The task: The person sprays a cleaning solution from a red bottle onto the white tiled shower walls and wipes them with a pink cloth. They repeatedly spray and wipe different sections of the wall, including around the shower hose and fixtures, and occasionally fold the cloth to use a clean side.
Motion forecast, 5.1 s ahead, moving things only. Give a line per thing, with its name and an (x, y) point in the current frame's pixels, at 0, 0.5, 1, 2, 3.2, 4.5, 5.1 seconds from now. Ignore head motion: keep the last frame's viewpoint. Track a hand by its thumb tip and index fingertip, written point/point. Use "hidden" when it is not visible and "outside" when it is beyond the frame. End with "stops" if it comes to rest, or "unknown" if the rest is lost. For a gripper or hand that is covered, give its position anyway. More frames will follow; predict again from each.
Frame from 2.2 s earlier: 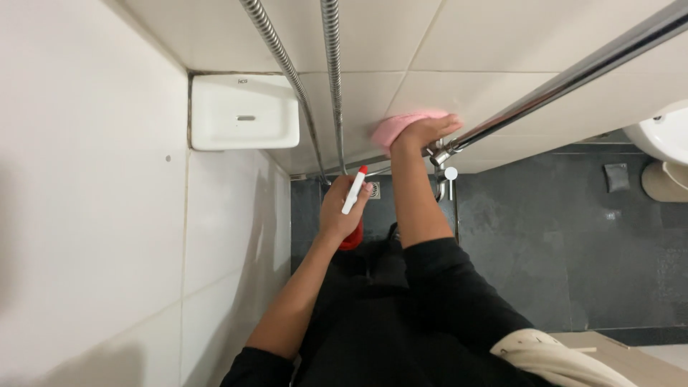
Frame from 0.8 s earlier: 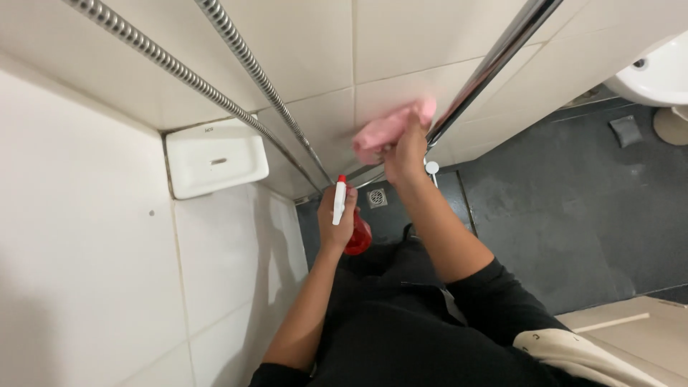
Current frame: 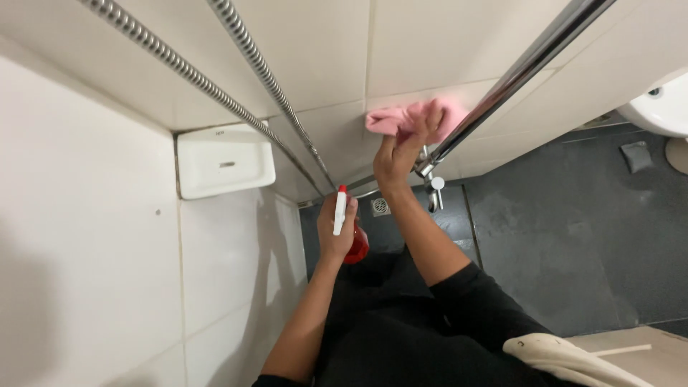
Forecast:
pink cloth: (414, 119) (384, 153) (411, 53) (377, 87) (280, 207) (327, 136) (348, 138)
red spray bottle: (353, 235) (355, 235) (357, 229) (340, 228) (332, 248) (313, 229) (317, 229)
metal shower hose: (254, 123) (254, 123) (254, 123) (254, 123) (262, 170) (229, 194) (230, 201)
metal shower hose: (292, 118) (292, 118) (292, 118) (292, 118) (291, 162) (255, 181) (264, 185)
left hand: (352, 199)/(348, 196) (356, 201)/(350, 193) (356, 193)/(352, 185) (338, 193)/(335, 188) (335, 207)/(338, 187) (298, 202)/(293, 193) (301, 204)/(296, 199)
right hand: (391, 127)/(412, 108) (363, 149)/(404, 144) (377, 82)/(411, 53) (358, 114)/(365, 89) (297, 172)/(286, 174) (321, 167)/(306, 143) (327, 173)/(333, 143)

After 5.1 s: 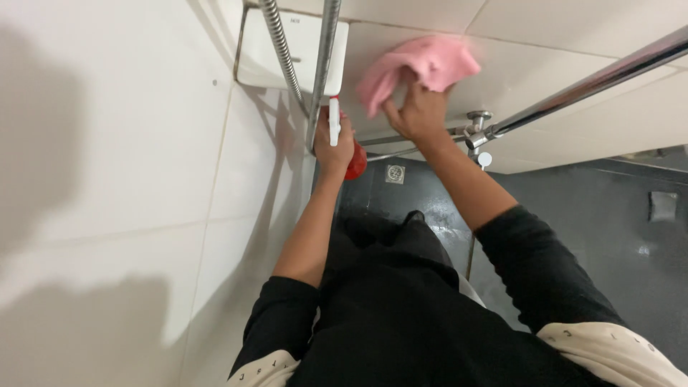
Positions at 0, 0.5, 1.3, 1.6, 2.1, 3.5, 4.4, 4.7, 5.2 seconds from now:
pink cloth: (421, 65) (319, 108) (395, 102) (384, 46) (422, 55) (417, 235) (223, 123) (239, 111) (237, 72)
red spray bottle: (349, 152) (337, 159) (364, 181) (356, 189) (352, 185) (443, 286) (272, 186) (282, 174) (279, 151)
metal shower hose: (290, 77) (281, 72) (302, 79) (302, 79) (302, 79) (302, 79) (267, 72) (323, 61) outside
metal shower hose: (319, 81) (305, 87) (333, 85) (367, 71) (369, 96) (369, 96) (369, 96) outside outside
left hand: (344, 120)/(340, 113) (326, 131)/(322, 123) (369, 159)/(372, 144) (362, 167)/(364, 153) (354, 165)/(359, 150) (440, 262)/(431, 247) (256, 152)/(259, 139) (263, 128)/(267, 117) (259, 100)/(268, 86)
right hand: (384, 96)/(404, 65) (320, 89)/(307, 65) (400, 123)/(386, 107) (375, 78)/(369, 56) (409, 76)/(408, 67) (440, 263)/(422, 243) (276, 40)/(283, 10) outside (305, 91)/(307, 60)

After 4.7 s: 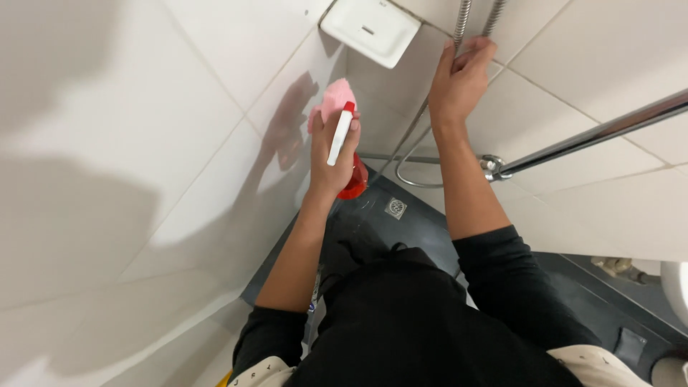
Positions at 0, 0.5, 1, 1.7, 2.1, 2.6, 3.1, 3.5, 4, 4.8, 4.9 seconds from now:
pink cloth: (335, 100) (356, 66) (391, 137) (409, 3) outside outside (354, 1) outside outside (378, 5) outside
red spray bottle: (350, 168) (362, 146) (361, 166) (348, 138) (345, 140) (346, 146) (348, 144) (354, 144) (357, 142) (348, 149) (347, 150)
metal shower hose: (440, 81) outside stops
metal shower hose: (484, 38) outside stops
left hand: (354, 121)/(354, 113) (369, 95)/(373, 87) (370, 95)/(388, 97) (351, 80)/(356, 82) (345, 84)/(352, 86) (353, 86)/(358, 90) (351, 83)/(356, 87) (357, 85)/(363, 85) (359, 83)/(364, 89) (350, 82)/(351, 82) (348, 83)/(349, 80)
right hand: (447, 38)/(463, 35) (391, 104)/(399, 79) (385, 126)/(382, 105) (393, 51)/(413, 5) (352, 10)/outside (363, 11)/outside (352, 36)/outside (346, 32)/outside (358, 40)/outside (367, 1)/(387, 9) (372, 1)/(391, 9)

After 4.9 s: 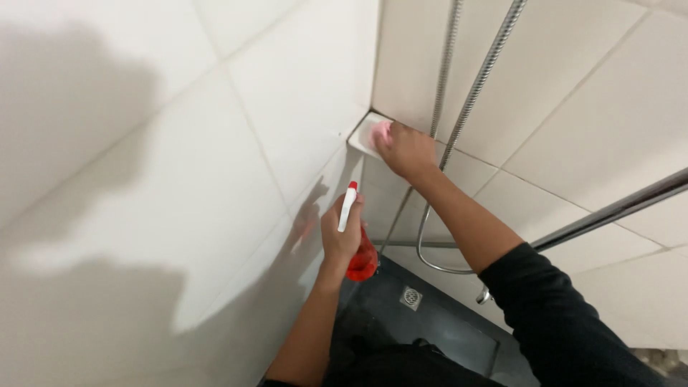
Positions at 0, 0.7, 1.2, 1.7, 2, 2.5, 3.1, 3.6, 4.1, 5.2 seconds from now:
pink cloth: (383, 133) (411, 125) (397, 51) (394, 132) (430, 206) (437, 233) (449, 256) (447, 258) (483, 318) (443, 338)
red spray bottle: (360, 248) (366, 158) (367, 175) (369, 186) (383, 239) (377, 254) (382, 144) (424, 153) stops
left hand: (359, 198)/(359, 193) (385, 91)/(388, 95) (373, 111)/(379, 118) (375, 127)/(378, 129) (406, 197)/(404, 186) (376, 208)/(379, 195) (405, 103)/(386, 89) (437, 259)/(437, 251) (461, 301)/(467, 313) (410, 333)/(426, 321)
right hand: (375, 135)/(390, 138) (428, 110)/(407, 102) (374, 81)/(391, 51) (388, 145)/(395, 130) (443, 174)/(417, 175) (445, 221)/(429, 219) (459, 245)/(444, 241) (460, 251)/(444, 244) (496, 298)/(485, 295) (474, 319)/(472, 303)

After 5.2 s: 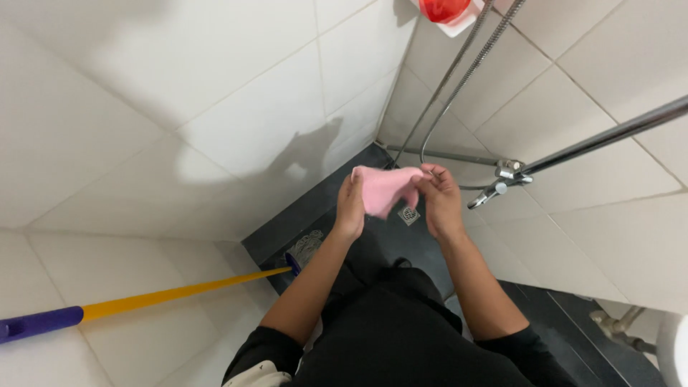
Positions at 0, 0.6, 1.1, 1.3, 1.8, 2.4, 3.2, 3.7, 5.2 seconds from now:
pink cloth: (385, 188) (447, 239) (478, 224) (458, 202) (412, 183) (424, 196) (460, 219) (438, 204) (440, 207)
left hand: (356, 172)/(376, 171) (459, 228)/(456, 207) (429, 229)/(414, 211) (410, 202)/(402, 168) (351, 201)/(358, 178) (368, 206)/(374, 176) (386, 223)/(387, 190) (362, 198)/(369, 187) (351, 204)/(348, 189)
right hand: (419, 179)/(424, 166) (486, 200)/(477, 183) (528, 222)/(529, 216) (539, 176)/(546, 164) (467, 178)/(454, 171) (481, 204)/(483, 183) (533, 213)/(529, 191) (491, 212)/(504, 187) (526, 170)/(547, 146)

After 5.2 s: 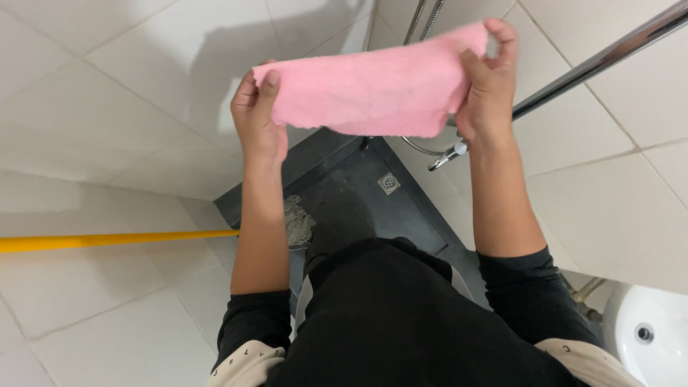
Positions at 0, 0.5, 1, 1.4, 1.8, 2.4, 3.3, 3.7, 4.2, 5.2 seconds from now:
pink cloth: (371, 90) (331, 62) (340, 55) (348, 56) (343, 47) (329, 36) (339, 142) (357, 85) (342, 115) (329, 90)
left hand: (272, 76)/(273, 65) (218, 43)/(226, 34) (331, 69)/(341, 63) (341, 76)/(347, 62) (344, 81)/(341, 55) (306, 5)/(328, 5) (327, 122)/(338, 126) (328, 79)/(341, 75) (318, 127)/(329, 108) (345, 105)/(343, 97)
right hand: (464, 49)/(489, 22) (438, 38)/(437, 27) (353, 75)/(356, 67) (355, 92)/(351, 80) (361, 81)/(353, 53) (342, 25)/outside (351, 124)/(346, 124) (371, 86)/(366, 88) (348, 134)/(361, 113) (345, 85)/(322, 94)

